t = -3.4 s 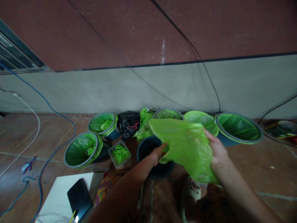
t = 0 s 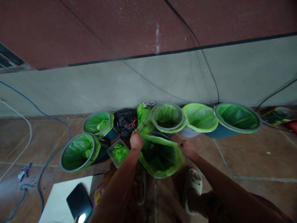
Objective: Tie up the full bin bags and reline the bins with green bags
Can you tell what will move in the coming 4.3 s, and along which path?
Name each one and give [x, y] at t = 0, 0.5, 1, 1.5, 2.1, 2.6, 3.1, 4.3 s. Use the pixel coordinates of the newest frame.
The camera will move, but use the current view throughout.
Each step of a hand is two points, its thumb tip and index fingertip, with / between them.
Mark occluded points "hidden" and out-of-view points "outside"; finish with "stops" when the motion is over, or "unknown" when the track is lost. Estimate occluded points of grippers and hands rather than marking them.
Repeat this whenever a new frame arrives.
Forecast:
green bin bag: [161, 155] [162, 158] [162, 158] [162, 158] [164, 162] [166, 157] [160, 160] [166, 158]
left hand: [137, 136]/[139, 134] [144, 134]/[146, 134] [139, 138]/[141, 138] [145, 136]/[146, 135] [156, 139]/[158, 138] [143, 138]/[145, 139] [145, 138]/[148, 137] [146, 139]/[145, 145]
right hand: [180, 146]/[178, 148] [166, 145]/[165, 139] [175, 139]/[174, 141] [168, 148]/[167, 139] [164, 135]/[163, 137] [174, 135]/[173, 138] [165, 142]/[162, 133] [177, 136]/[176, 138]

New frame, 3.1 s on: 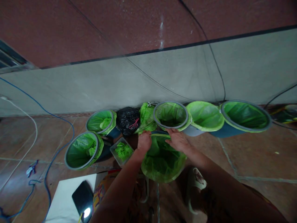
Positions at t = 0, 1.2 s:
green bin bag: [163, 159] [169, 158]
left hand: [148, 136]/[151, 136] [149, 138]/[148, 144]
right hand: [168, 141]/[166, 131] [181, 135]/[179, 137]

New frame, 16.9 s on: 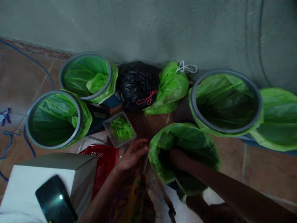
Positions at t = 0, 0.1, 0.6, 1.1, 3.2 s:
green bin bag: [184, 152] [183, 151] [181, 153] [180, 156] [177, 153]
grey bin rim ring: [226, 102] [226, 102] [226, 102] [226, 102] [178, 153]
left hand: [148, 147]/[149, 141] [150, 153]/[148, 145] [166, 183]/[165, 180] [154, 196]/[159, 189] [152, 155]/[152, 154]
right hand: [166, 148]/[168, 152] [176, 169]/[174, 169] [181, 192]/[177, 192] unknown

